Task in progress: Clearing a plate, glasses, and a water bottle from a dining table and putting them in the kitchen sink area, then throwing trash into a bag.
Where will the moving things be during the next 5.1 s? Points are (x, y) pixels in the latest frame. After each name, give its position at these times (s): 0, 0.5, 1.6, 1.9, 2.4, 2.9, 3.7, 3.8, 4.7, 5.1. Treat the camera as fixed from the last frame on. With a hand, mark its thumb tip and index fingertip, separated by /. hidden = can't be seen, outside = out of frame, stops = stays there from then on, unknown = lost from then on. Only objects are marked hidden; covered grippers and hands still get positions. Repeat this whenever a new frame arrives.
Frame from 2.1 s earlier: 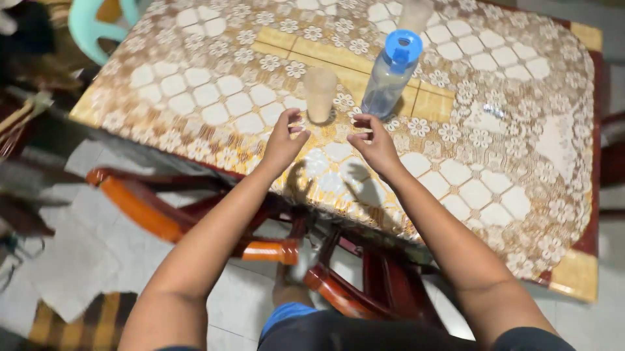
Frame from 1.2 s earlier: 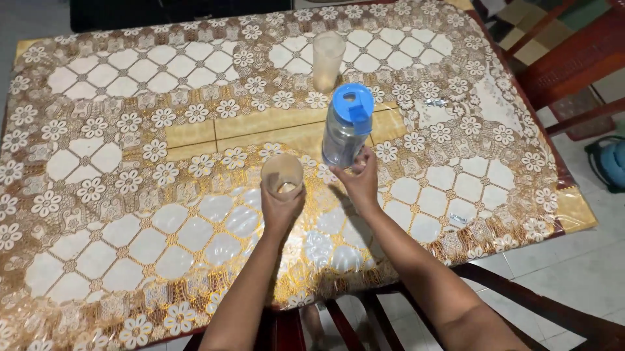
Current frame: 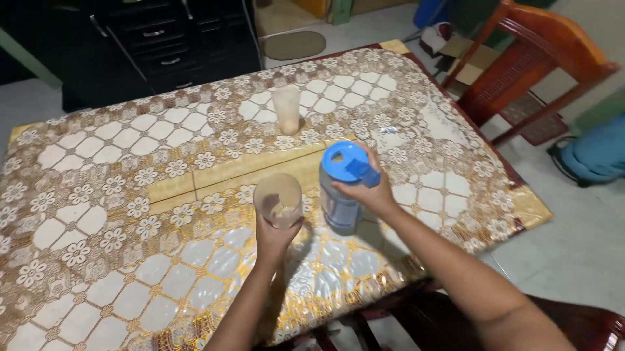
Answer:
translucent plastic cup: (279, 201) (527, 196) outside outside outside outside outside outside outside outside
water bottle with blue lid: (344, 187) outside outside outside outside outside outside outside outside outside
left hand: (303, 219)/(274, 195) (548, 238)/(513, 186) outside outside outside outside outside outside outside outside
right hand: (334, 185)/(356, 144) outside outside outside outside outside outside outside outside outside

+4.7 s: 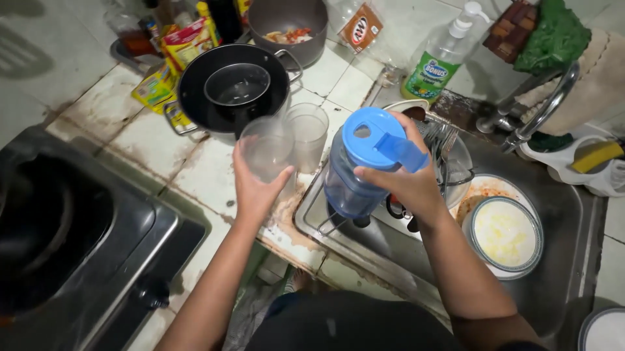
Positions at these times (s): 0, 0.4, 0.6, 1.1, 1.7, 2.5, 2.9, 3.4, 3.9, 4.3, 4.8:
translucent plastic cup: (268, 149) (272, 164) (272, 164) (272, 164) (272, 164) (272, 164) hidden hidden hidden hidden hidden
water bottle with blue lid: (364, 162) (376, 57) (352, 49) (341, 55) (341, 55) (341, 55) hidden hidden hidden hidden hidden
left hand: (292, 170)/(245, 136) (291, 109)/(271, 67) (313, 89)/(308, 58) (324, 77)/(319, 55) (319, 71)/(307, 50) (218, 345)/(176, 314) outside outside outside outside outside
right hand: (358, 172)/(379, 116) (369, 60)/(410, 6) (347, 46)/outside (340, 54)/(349, 13) (358, 71)/(383, 32) (260, 307)/(231, 265) outside outside unknown

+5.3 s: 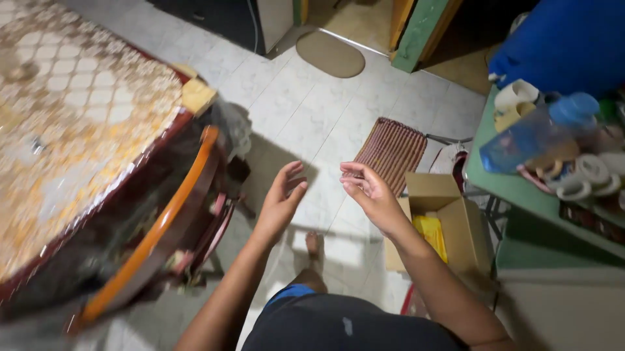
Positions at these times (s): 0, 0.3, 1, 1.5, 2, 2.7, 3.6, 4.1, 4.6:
translucent plastic cup: hidden hidden outside outside outside outside (16, 53) (140, 3) outside
left hand: (304, 186)/(299, 164) (333, 78)/(330, 67) outside outside outside (45, 17)/(35, 27) (68, 51)/(67, 63) (172, 10)/(174, 24) outside/(253, 1)
right hand: (346, 185)/(343, 168) (361, 89)/(359, 79) outside outside outside (38, 16)/(17, 30) (49, 57)/(16, 68) (158, 5)/(141, 22) outside/(245, 7)

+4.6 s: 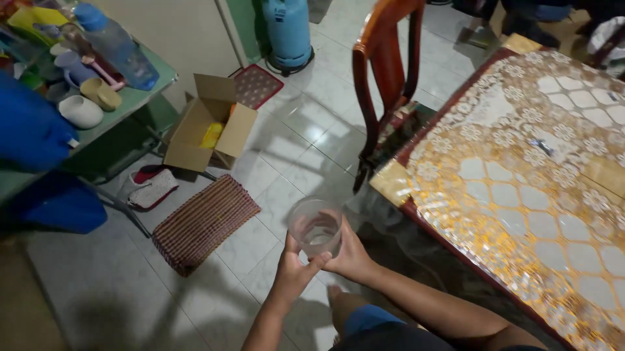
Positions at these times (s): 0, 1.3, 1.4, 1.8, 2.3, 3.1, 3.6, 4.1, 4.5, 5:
translucent plastic cup: (316, 228) outside outside outside outside outside outside outside outside outside
left hand: (329, 255)/(307, 217) outside outside outside outside outside outside outside outside outside
right hand: (311, 261)/(322, 213) outside outside outside outside outside outside outside outside outside

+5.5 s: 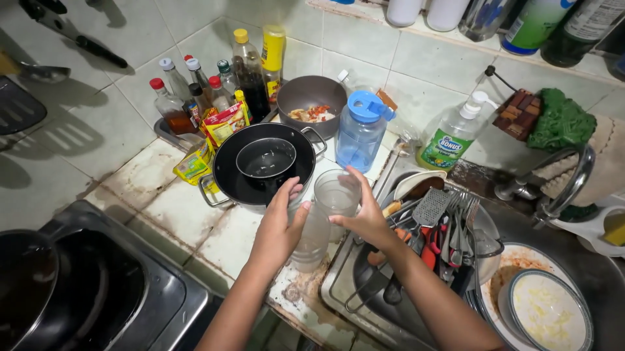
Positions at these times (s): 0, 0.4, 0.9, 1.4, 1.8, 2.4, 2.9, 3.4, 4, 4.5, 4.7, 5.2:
translucent plastic cup: (337, 196) (334, 219) hidden hidden hidden hidden hidden hidden hidden hidden hidden hidden
left hand: (308, 205)/(297, 179) (271, 277)/(252, 244) outside unknown
right hand: (330, 221)/(348, 167) (353, 245)/(360, 207) outside outside unknown

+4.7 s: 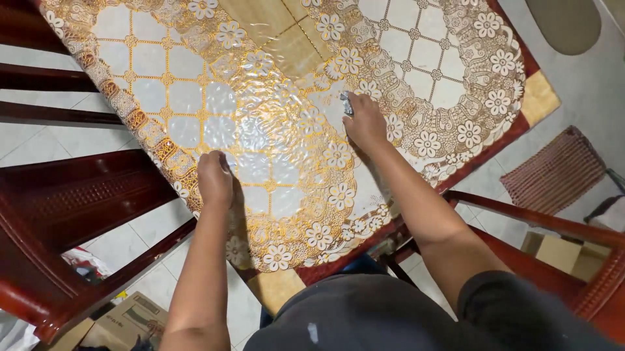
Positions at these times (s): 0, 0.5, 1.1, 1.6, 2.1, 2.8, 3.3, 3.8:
small silver candy wrapper: (225, 165) (292, 144) (253, 229) outside outside outside outside outside
crumpled silver foil wrapper: (347, 103) (325, 121) (246, 220) outside outside outside outside outside
left hand: (221, 161)/(222, 156) (287, 146)/(289, 139) (247, 223)/(244, 217) outside outside outside outside outside
right hand: (344, 121)/(350, 94) (327, 126)/(325, 122) (255, 220)/(253, 218) outside outside outside outside outside

